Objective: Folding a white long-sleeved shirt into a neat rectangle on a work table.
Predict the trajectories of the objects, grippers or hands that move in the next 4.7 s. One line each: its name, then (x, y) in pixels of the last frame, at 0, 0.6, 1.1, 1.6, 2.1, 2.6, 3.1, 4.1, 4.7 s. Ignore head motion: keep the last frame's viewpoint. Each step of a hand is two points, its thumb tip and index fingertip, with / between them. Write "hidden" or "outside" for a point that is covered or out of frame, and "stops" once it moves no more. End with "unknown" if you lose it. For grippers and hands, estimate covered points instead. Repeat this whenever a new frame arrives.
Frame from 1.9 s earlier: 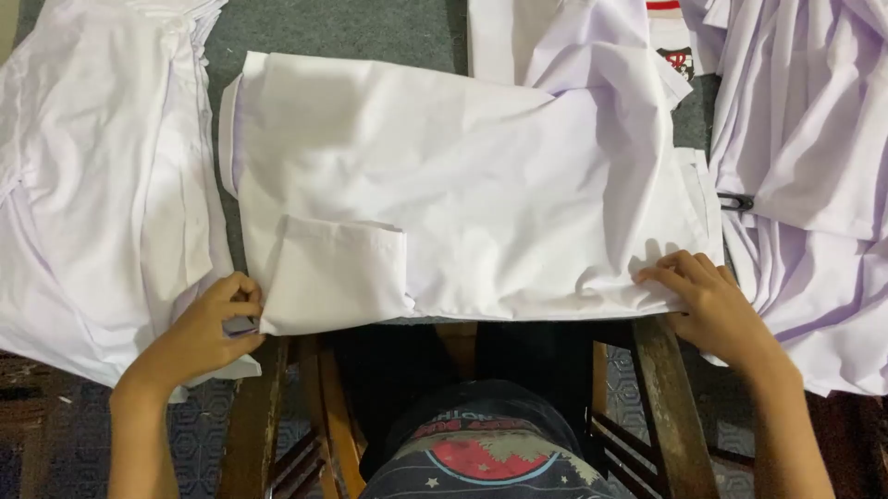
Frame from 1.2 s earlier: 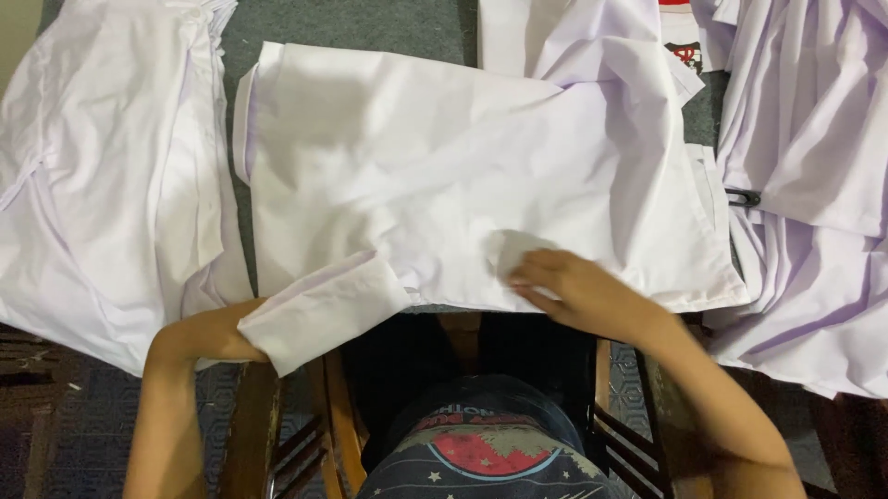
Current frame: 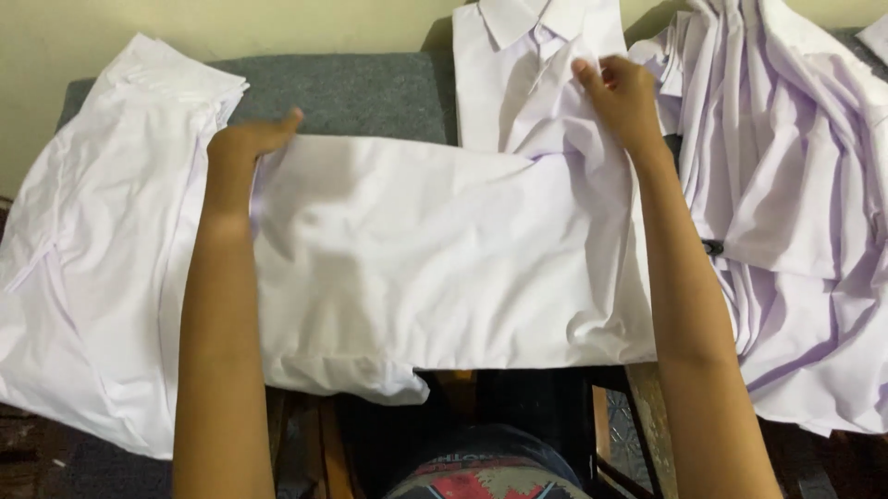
white collared shirt: (451, 252) (459, 214) (463, 214) (468, 214) (471, 212) (472, 211) (466, 219) (469, 214) (469, 209)
left hand: (301, 107)/(270, 131) (241, 134)/(219, 72) (299, 75)/(300, 44) (300, 74)/(295, 57) (407, 116)/(411, 89) (405, 118)/(412, 90) (404, 120)/(413, 93) (398, 116)/(410, 94) (427, 259)/(429, 222)
right hand: (576, 60)/(603, 94) (748, 21)/(738, 61) (678, 28)/(685, 31) (661, 55)/(675, 51) (672, 30)/(698, 13) (679, 110)/(699, 124) (668, 158)/(701, 185) (699, 225)/(709, 216) (463, 300)/(459, 259)

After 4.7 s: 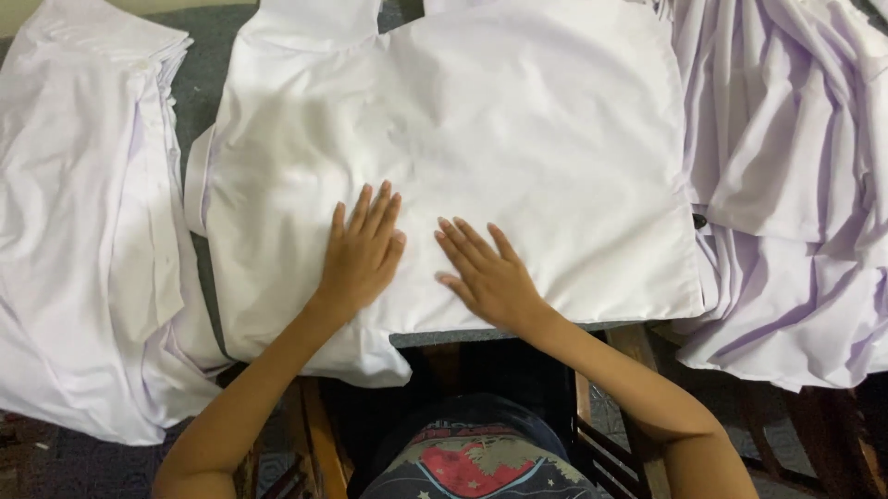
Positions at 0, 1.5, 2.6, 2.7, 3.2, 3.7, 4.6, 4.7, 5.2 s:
white collared shirt: (444, 180) (442, 200) (454, 194) (454, 197) (444, 199) (426, 201) (416, 204) (409, 203) (425, 195)
left hand: (400, 235)/(401, 196) (169, 166)/(160, 182) (243, 223)/(210, 202) (246, 225)/(210, 204) (219, 325)/(198, 303) (218, 346)/(223, 352) (255, 270)/(249, 235) stops
right hand: (439, 278)/(435, 234) (317, 354)/(293, 324) (208, 211)/(204, 179) (213, 206)/(200, 178) (249, 255)/(222, 223) (303, 360)/(286, 318) (302, 417)/(318, 398) (343, 428)/(361, 430) (320, 371)/(291, 329)

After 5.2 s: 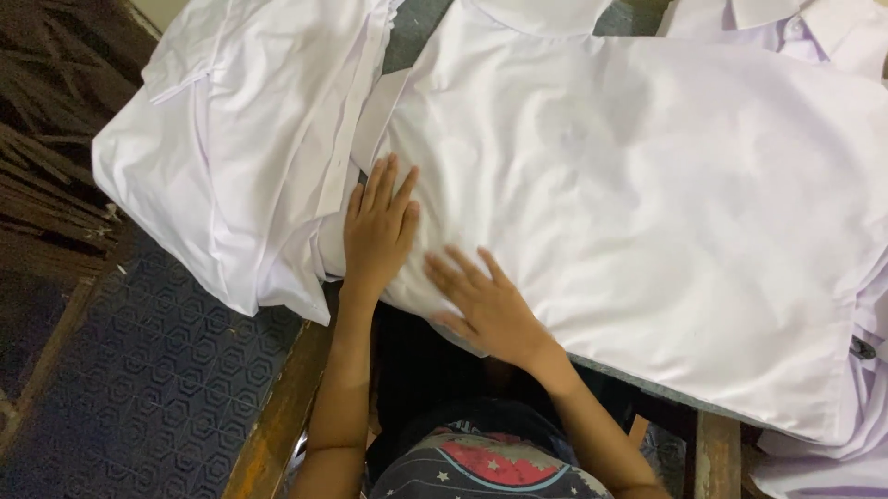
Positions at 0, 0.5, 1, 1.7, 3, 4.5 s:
left hand: (414, 203)/(417, 168) (415, 203)/(417, 169) (414, 204)/(414, 170) (533, 266)/(542, 229) (636, 320)/(648, 278) (744, 377)/(771, 341)
right hand: (431, 319)/(423, 270) (440, 262)/(453, 214) (555, 291)/(575, 253) (569, 289)/(579, 251) (728, 334)/(746, 303) (806, 414)/(832, 430)

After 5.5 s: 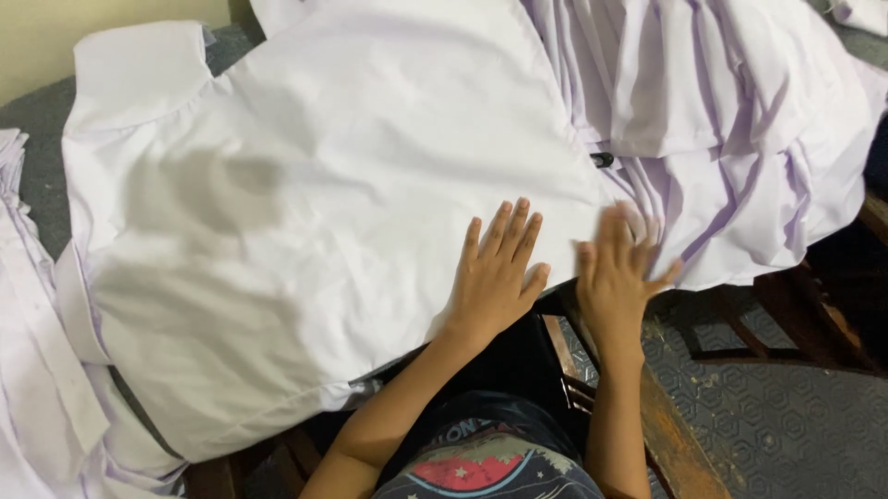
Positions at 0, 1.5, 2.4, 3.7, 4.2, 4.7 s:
left hand: (546, 267)/(539, 215) (237, 278)/(210, 240) (151, 279)/(117, 260) (239, 234)/(208, 203) (430, 176)/(403, 133) (397, 174)/(396, 130)
right hand: (584, 239)/(607, 205) (272, 281)/(234, 255) (235, 244)/(215, 209) (442, 153)/(434, 111) (418, 192)/(402, 153) (425, 192)/(410, 159)

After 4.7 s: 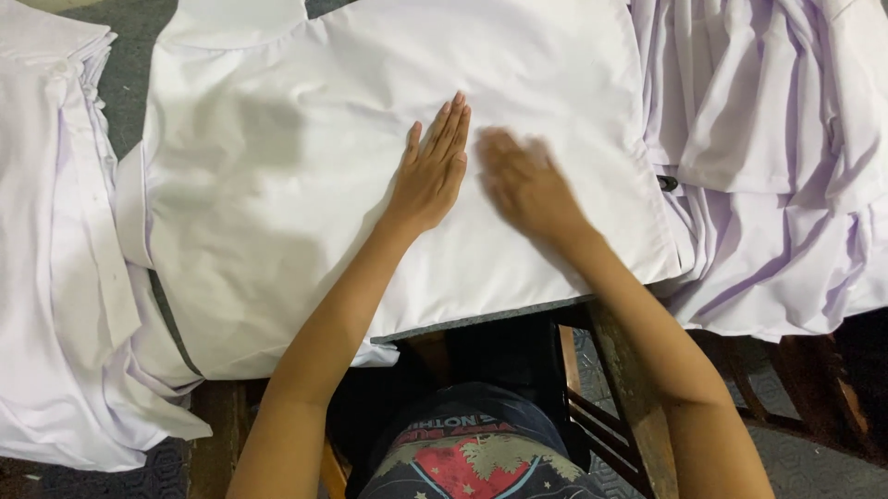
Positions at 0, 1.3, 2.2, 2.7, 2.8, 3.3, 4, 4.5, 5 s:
white collared shirt: (395, 166) (391, 181) (390, 184) (388, 185) (386, 181) (394, 174) (401, 177) (408, 178) (414, 178)
left hand: (459, 155)/(467, 112) (529, 88)/(542, 39) (492, 35)/outside (492, 33)/outside (490, 33)/outside (447, 48)/outside (347, 73)/(330, 25) (255, 87)/(243, 49) (244, 106)/(232, 68)
right hand: (481, 179)/(474, 143) (543, 87)/(546, 39) (508, 15)/outside (608, 13)/outside outside (505, 6)/outside (499, 30)/outside (423, 53)/(420, 17) (295, 108)/(287, 68)

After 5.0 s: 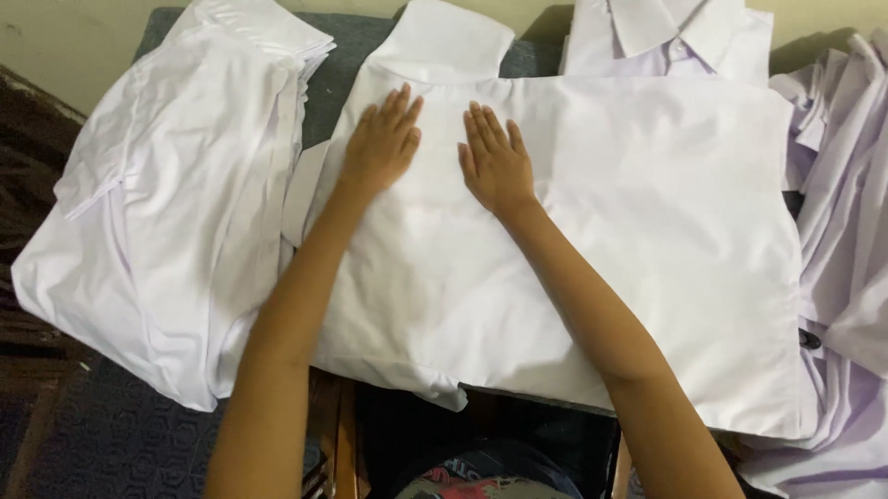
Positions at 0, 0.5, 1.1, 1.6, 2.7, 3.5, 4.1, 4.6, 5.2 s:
left hand: (419, 130)/(420, 96) (352, 65)/(332, 26) (391, 179)/(362, 143) (388, 176)/(359, 139) (415, 117)/(400, 83) (416, 120)/(402, 82) (413, 116)/(397, 82) (530, 267)/(522, 216) (522, 280)/(510, 232)
right hand: (463, 147)/(468, 110) (463, 145)/(469, 110) (359, 148)/(354, 117) (401, 73)/(397, 57) (425, 60)/(410, 42) (419, 135)/(417, 103) (597, 249)/(591, 210) (526, 295)/(522, 255) (708, 315)/(723, 278)

